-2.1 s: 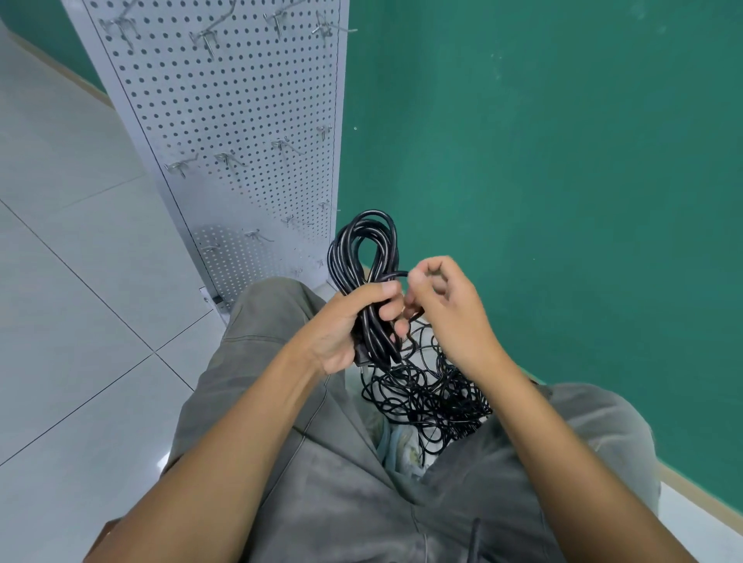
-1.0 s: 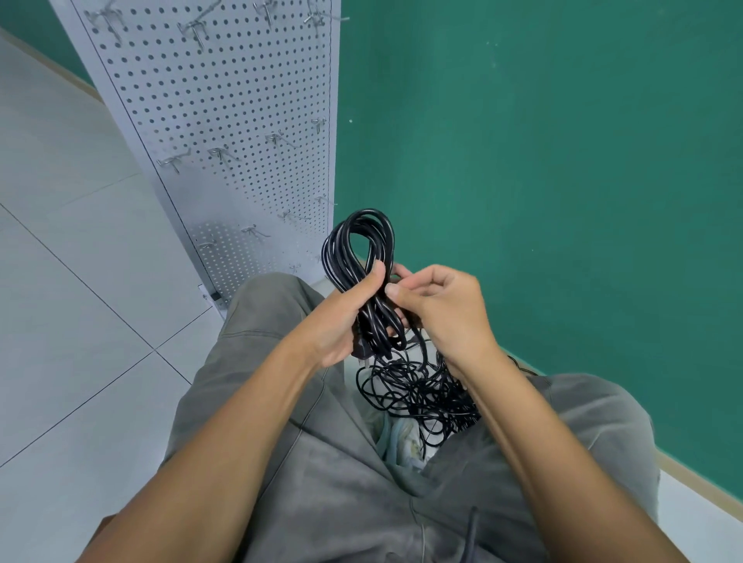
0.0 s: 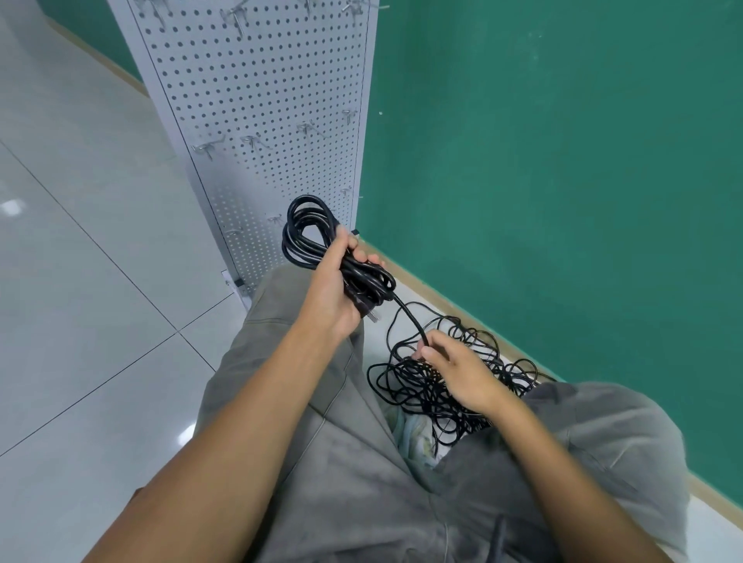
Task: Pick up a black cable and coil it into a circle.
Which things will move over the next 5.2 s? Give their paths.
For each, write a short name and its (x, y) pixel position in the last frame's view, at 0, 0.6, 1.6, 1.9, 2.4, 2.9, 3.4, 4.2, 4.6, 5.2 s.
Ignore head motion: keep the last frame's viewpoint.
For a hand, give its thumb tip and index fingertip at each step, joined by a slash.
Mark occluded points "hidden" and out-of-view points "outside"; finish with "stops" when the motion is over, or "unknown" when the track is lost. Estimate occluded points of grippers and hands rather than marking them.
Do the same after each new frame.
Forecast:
black power cable: (338, 255) (375, 268) (378, 269) (363, 263) (390, 276) (398, 282) (382, 273) (339, 256) (396, 284) (397, 288)
left hand: (343, 226)/(355, 248) (393, 239)/(407, 284) (411, 261)/(393, 279) (392, 247)/(378, 266) (422, 272)/(409, 301) (422, 267)/(453, 271) (409, 253)/(445, 264) (350, 231)/(352, 257) (422, 258)/(420, 295) (427, 275)/(426, 293)
right hand: (423, 348)/(420, 361) (413, 287)/(417, 299) (430, 329)/(425, 335) (433, 341)/(435, 336) (426, 298)/(422, 300) (412, 283)/(414, 285) (411, 286)/(410, 288) (461, 330)/(451, 323) (419, 297)/(437, 286) (433, 285)/(426, 287)

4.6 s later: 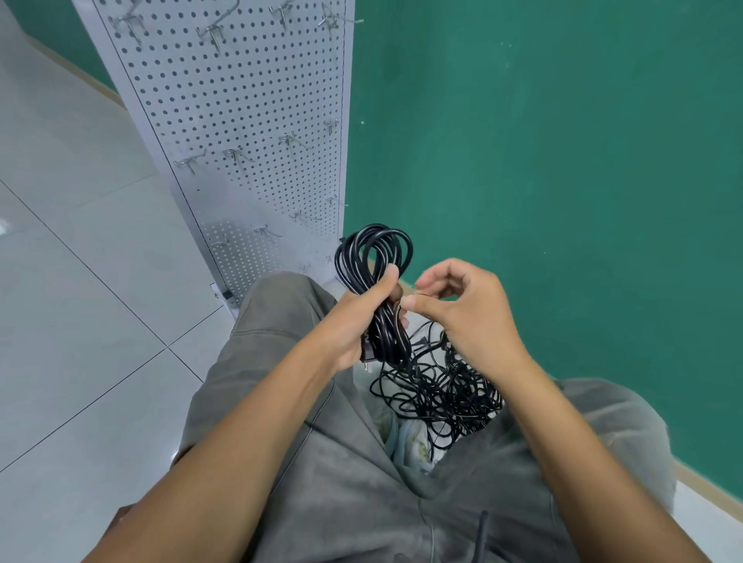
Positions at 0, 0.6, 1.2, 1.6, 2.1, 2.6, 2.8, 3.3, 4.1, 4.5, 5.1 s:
black power cable: (378, 290) (379, 294) (355, 278) (363, 283) (383, 291) (387, 293) (381, 287) (315, 268) (388, 297) (383, 290) (373, 284)
left hand: (402, 263)/(403, 300) (407, 280)/(407, 298) (391, 276)/(368, 290) (395, 283)/(383, 300) (403, 270)/(431, 279) (421, 295)/(413, 313) (412, 281)/(424, 296) (324, 244)/(329, 262) (393, 262)/(424, 304) (420, 288)/(414, 300) (402, 277)/(402, 287)
right hand: (401, 302)/(418, 291) (415, 289)/(409, 292) (441, 334)/(436, 328) (429, 285)/(429, 276) (400, 274)/(401, 276) (410, 262)/(403, 281) (434, 265)/(397, 276) (403, 350)/(396, 369) (389, 307)/(422, 288) (412, 285)/(428, 280) (442, 295)/(436, 296)

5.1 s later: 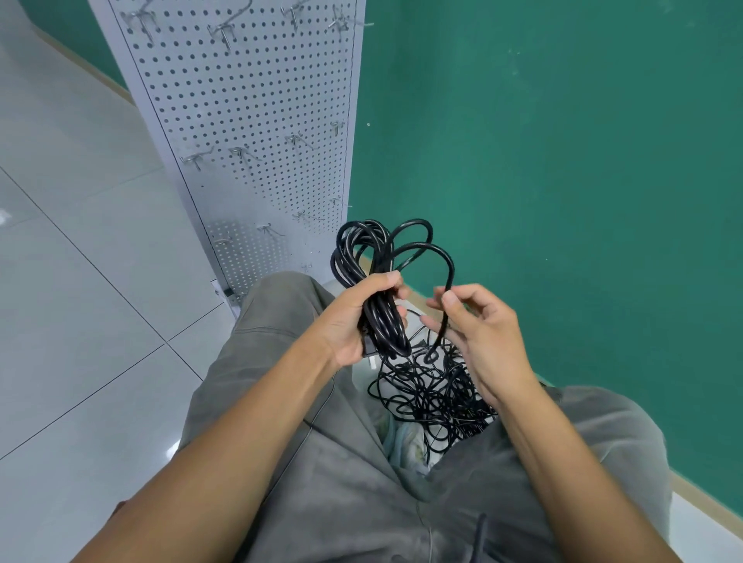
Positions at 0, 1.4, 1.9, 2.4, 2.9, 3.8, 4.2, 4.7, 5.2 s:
black power cable: (376, 286) (361, 276) (323, 265) (317, 261) (395, 291) (371, 281) (388, 290) (396, 303) (351, 267)
left hand: (406, 280)/(405, 290) (389, 261)/(384, 273) (339, 244)/(338, 260) (340, 246)/(343, 257) (417, 278)/(428, 298) (402, 276)/(388, 289) (422, 282)/(429, 295) (434, 308)/(420, 322) (379, 256)/(375, 273)
right hand: (444, 298)/(439, 299) (417, 299)/(384, 316) (403, 357)/(411, 373) (419, 353)/(412, 366) (417, 297)/(462, 292) (444, 325)/(446, 327) (425, 283)/(426, 282) (415, 278)/(429, 286) (419, 358)/(416, 370)

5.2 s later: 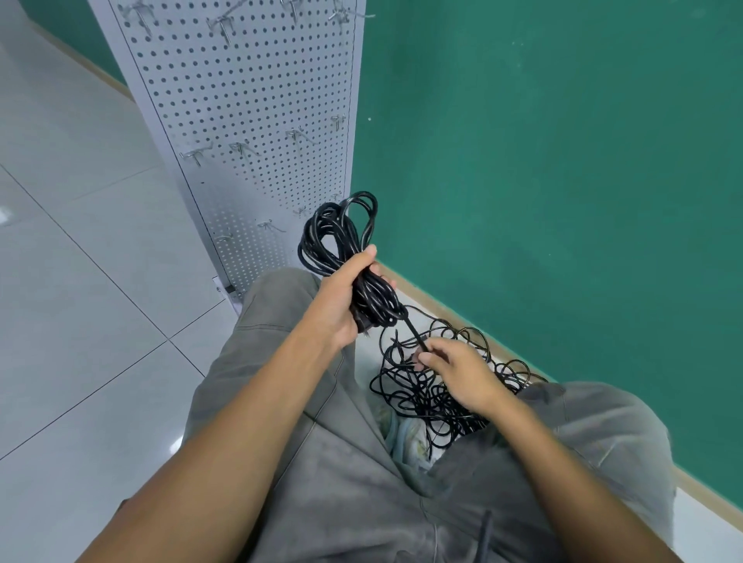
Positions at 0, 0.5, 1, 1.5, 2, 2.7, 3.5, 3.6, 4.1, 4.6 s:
black power cable: (353, 263) (373, 238) (388, 183) (383, 207) (360, 211) (365, 211) (409, 239) (410, 233) (457, 254) (464, 238)
left hand: (381, 252)/(377, 269) (398, 224)/(395, 244) (421, 165)/(417, 188) (416, 199)/(410, 215) (391, 195)/(389, 210) (396, 213)/(387, 228) (431, 259)/(409, 255) (429, 254)/(412, 250) (450, 290)/(438, 285) (480, 276)/(455, 278)
right hand: (422, 354)/(419, 367) (512, 220)/(498, 222) (502, 238)/(500, 248) (415, 271)/(410, 276) (434, 249)/(423, 255) (436, 252)/(429, 258) (451, 170)/(463, 182) (461, 171)/(475, 181) (453, 141)/(463, 154) (509, 75)/(435, 178)

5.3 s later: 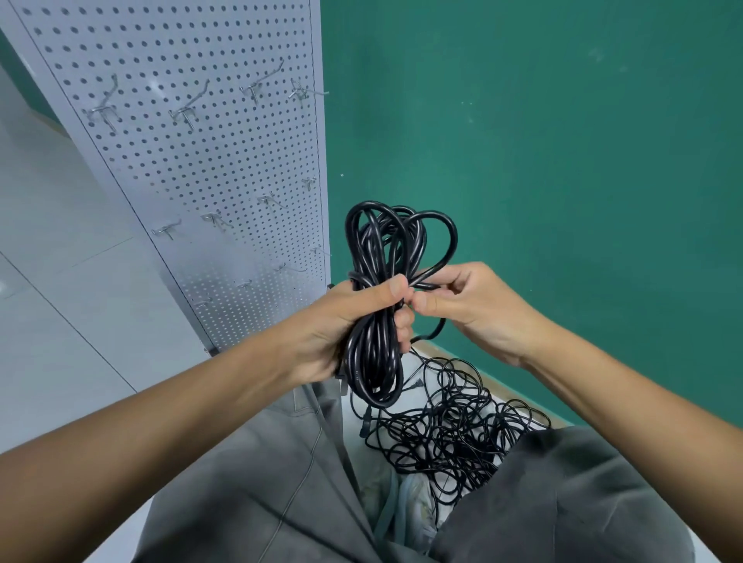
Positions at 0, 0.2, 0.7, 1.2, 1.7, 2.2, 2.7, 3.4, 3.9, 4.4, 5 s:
black power cable: (383, 296) (389, 313) (390, 300) (391, 297) (456, 313) (401, 292) (396, 300) (394, 312) (441, 335) (381, 316) (386, 345)
left hand: (416, 292)/(424, 306) (427, 314)/(444, 308) (425, 282)/(411, 305) (427, 322)/(386, 313) (473, 376)/(433, 324) (441, 294)/(438, 296) (418, 270)/(425, 307) (435, 337)/(396, 332) (466, 394)/(432, 350) (417, 287)/(409, 322) (412, 322)/(413, 337)
right hand: (412, 305)/(397, 292) (419, 302)/(410, 299) (415, 299)/(406, 319) (453, 265)/(463, 280) (444, 230)/(438, 240) (483, 220)/(407, 268) (414, 319)/(407, 295) (455, 298)/(475, 314) (436, 259)/(437, 268) (467, 254)/(408, 304) (437, 346)/(420, 359)

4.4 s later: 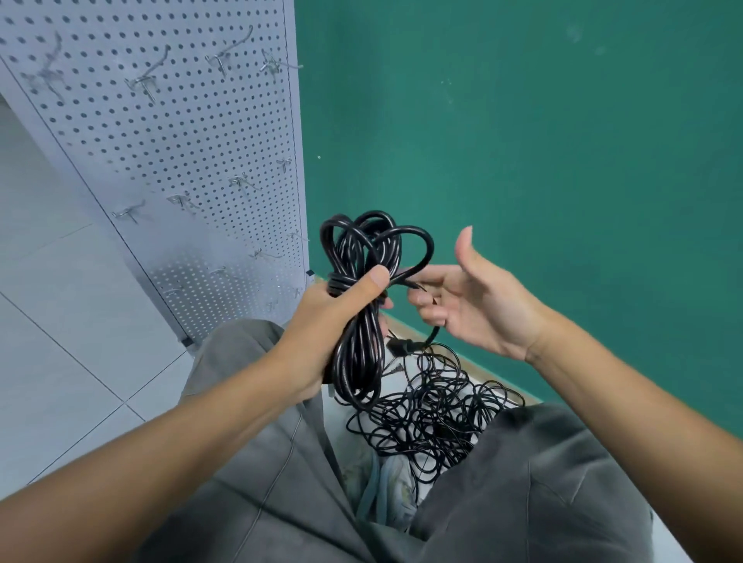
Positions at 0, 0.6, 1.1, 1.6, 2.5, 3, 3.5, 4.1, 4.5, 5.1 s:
black power cable: (361, 300) (366, 330) (364, 364) (375, 379) (386, 368) (343, 319) (355, 357) (355, 359) (369, 364) (393, 386)
left hand: (398, 268)/(389, 305) (393, 305)/(393, 321) (402, 356)/(394, 345) (420, 365)/(397, 306) (396, 315)/(413, 319) (342, 264)/(359, 287) (380, 307)/(372, 320) (374, 296)/(364, 337) (383, 304)/(379, 335) (428, 340)/(407, 343)
right hand: (448, 235)/(388, 287) (417, 329)/(401, 342) (422, 307)/(430, 326) (396, 297)/(400, 327) (407, 276)/(389, 267) (395, 349)/(367, 364) (420, 313)/(411, 309) (416, 368)/(401, 351) (409, 328)/(429, 336) (424, 291)/(434, 272)

